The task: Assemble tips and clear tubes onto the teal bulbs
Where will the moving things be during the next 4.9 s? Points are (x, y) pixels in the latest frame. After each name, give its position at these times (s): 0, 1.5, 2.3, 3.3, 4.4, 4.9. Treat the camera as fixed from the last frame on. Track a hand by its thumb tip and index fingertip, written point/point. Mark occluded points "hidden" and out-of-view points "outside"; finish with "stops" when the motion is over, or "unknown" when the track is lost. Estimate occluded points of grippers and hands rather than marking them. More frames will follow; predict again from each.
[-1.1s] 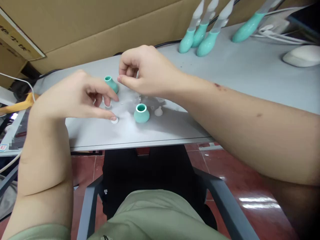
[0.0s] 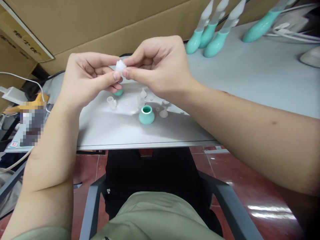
white pointed tip: (120, 67) (122, 68) (111, 86) (112, 114) hidden hidden
left hand: (134, 79)/(123, 66) (136, 72)/(123, 71) (117, 96)/(114, 85) (109, 112)/(111, 114) (138, 118)/(142, 112) (140, 110)/(142, 104)
right hand: (107, 75)/(128, 71) (113, 76)/(127, 73) (124, 94)/(124, 87) (133, 109)/(133, 106) (146, 78)/(142, 87) (148, 88)/(146, 94)

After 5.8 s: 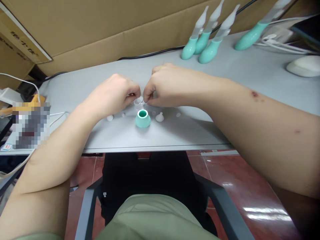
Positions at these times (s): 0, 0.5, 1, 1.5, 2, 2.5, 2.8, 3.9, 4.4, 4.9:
white pointed tip: (139, 97) (132, 71) (134, 71) (133, 72) (134, 74) (134, 79) (134, 81) (137, 93) (137, 96) (137, 96)
clear plastic tube: (138, 104) (138, 104) (138, 104) (138, 104) (138, 104) (138, 104) (138, 104) (138, 104) (138, 104) (137, 96)
small clear ring cap: (154, 113) (154, 113) (154, 113) (154, 113) (154, 113) (154, 113) (154, 113) hidden hidden (147, 98)
left hand: (130, 95)/(135, 103) (131, 72)/(123, 69) (131, 85)/(126, 69) (138, 78)/(133, 70) (135, 78)/(132, 73) (135, 85)/(131, 79) (137, 87)/(130, 82) (127, 90)/(135, 94) (128, 93)/(146, 95) (138, 97)/(143, 96)
right hand: (153, 98)/(149, 107) (135, 77)/(142, 74) (129, 72)/(140, 68) (129, 77)/(138, 68) (131, 80)/(141, 71) (133, 85)/(134, 71) (129, 89)/(135, 76) unknown

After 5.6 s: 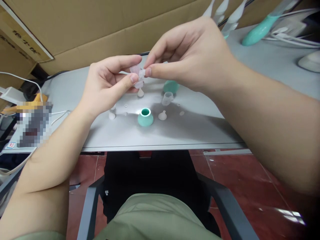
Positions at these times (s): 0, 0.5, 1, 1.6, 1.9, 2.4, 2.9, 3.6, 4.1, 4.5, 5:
teal bulb: (146, 118) (146, 118) (146, 118) (146, 118) (146, 118) (146, 118) (146, 118) (146, 118) (146, 118) (147, 114) (133, 89)
clear plastic tube: (138, 75) (137, 74) (138, 76) (139, 77) (139, 78) (140, 78) (139, 80) (141, 74) (148, 78) (149, 78) (148, 62)
left hand: (141, 75)/(139, 60) (143, 74)/(140, 61) (142, 74)/(139, 59) (142, 77)/(141, 61) (137, 81)/(142, 64) (143, 79)/(143, 64) (142, 80)/(138, 68) (145, 83)/(140, 55) (151, 118)/(150, 87) (148, 122)/(146, 114) (139, 85)/(138, 91)
right hand: (136, 81)/(145, 72) (127, 83)/(146, 73) (136, 82)/(144, 73) (139, 87)/(147, 75) (130, 84)/(146, 74) (135, 84)/(146, 74) (134, 88)/(147, 78) (132, 74)/(145, 69) (142, 71)/(146, 71) (144, 69)/(143, 69) (137, 42)/(147, 55)

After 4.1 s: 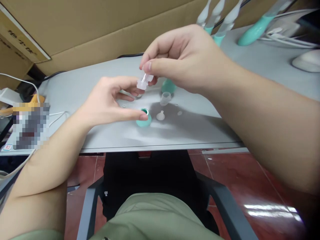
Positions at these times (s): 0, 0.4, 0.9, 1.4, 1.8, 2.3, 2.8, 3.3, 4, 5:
teal bulb: (144, 120) (145, 114) (130, 89) (124, 80) (123, 82) (123, 83) (122, 86) (117, 79) (116, 83) (119, 87)
white pointed tip: (139, 93) (139, 93) (139, 93) (139, 93) (139, 93) (139, 93) (139, 93) (139, 93) (143, 62) (144, 71)
clear plastic tube: (145, 79) (147, 78) (144, 62) (143, 63) (141, 67) (140, 71) (138, 75) (136, 71) (134, 72) (138, 78)
left hand: (149, 119)/(148, 87) (146, 122)/(144, 114) (137, 85)/(136, 91) (136, 78)/(136, 87) (139, 77)/(136, 92) (144, 78)/(131, 92) (137, 84)/(138, 92) (141, 72)/(129, 81) (139, 77)/(128, 84) (152, 79)/(131, 91)
right hand: (139, 71)/(143, 71) (142, 69)/(140, 69) (134, 42)/(144, 55) (132, 62)/(142, 57) (129, 75)/(139, 69) (134, 78)/(134, 75) (131, 82)/(131, 81) (138, 82)/(139, 88) (151, 59)/(149, 63) (140, 74)/(142, 67)

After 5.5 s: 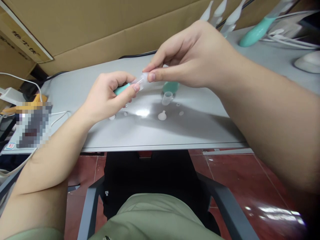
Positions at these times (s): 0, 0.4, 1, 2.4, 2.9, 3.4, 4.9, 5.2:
teal bulb: (122, 89) (122, 88) (130, 95) hidden (132, 74) stops
white pointed tip: (145, 77) (143, 76) (144, 61) (129, 54) stops
white pointed tip: (162, 116) (162, 116) (162, 116) (162, 116) (161, 110) (160, 103) (153, 74) (154, 75)
clear plastic tube: (138, 82) (138, 80) (138, 75) hidden (129, 64) stops
small white valve: (182, 113) (182, 113) (182, 113) (182, 113) (177, 106) (172, 97) (160, 73) (161, 75)
left hand: (148, 84)/(134, 94) (145, 82)/(133, 96) (156, 81)/(138, 80) (175, 114)/(188, 89) unknown
right hand: (143, 82)/(144, 76) (136, 82)/(141, 77) (141, 62)/(134, 54) unknown

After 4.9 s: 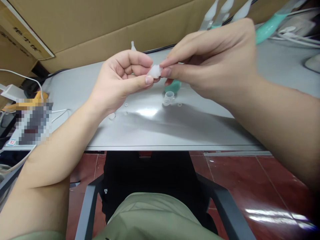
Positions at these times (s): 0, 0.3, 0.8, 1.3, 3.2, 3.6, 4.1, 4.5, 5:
white pointed tip: (154, 71) (155, 73) (155, 76) (155, 82) (148, 112) stops
clear plastic tube: (169, 99) (169, 99) (169, 99) (169, 99) (164, 99) (160, 99) (157, 78) stops
small clear ring cap: (180, 105) (180, 105) (180, 105) (180, 105) (174, 104) (175, 102) (163, 73) (161, 75) (160, 75)
left hand: (153, 77)/(149, 66) (155, 76)/(148, 68) (155, 86)/(147, 72) (160, 89)/(149, 77) (155, 101)/(167, 98) (153, 96)/(156, 103) (152, 69)/(147, 76) (154, 68)/(145, 75) (159, 71)/(147, 73)
right hand: (152, 72)/(162, 67) (155, 77)/(164, 69) (151, 83)/(157, 71) (153, 90)/(161, 80) (180, 101)/(176, 101) (183, 99)/(179, 102) (150, 82)/(164, 77) (155, 81)/(162, 76) (154, 81)/(164, 75)

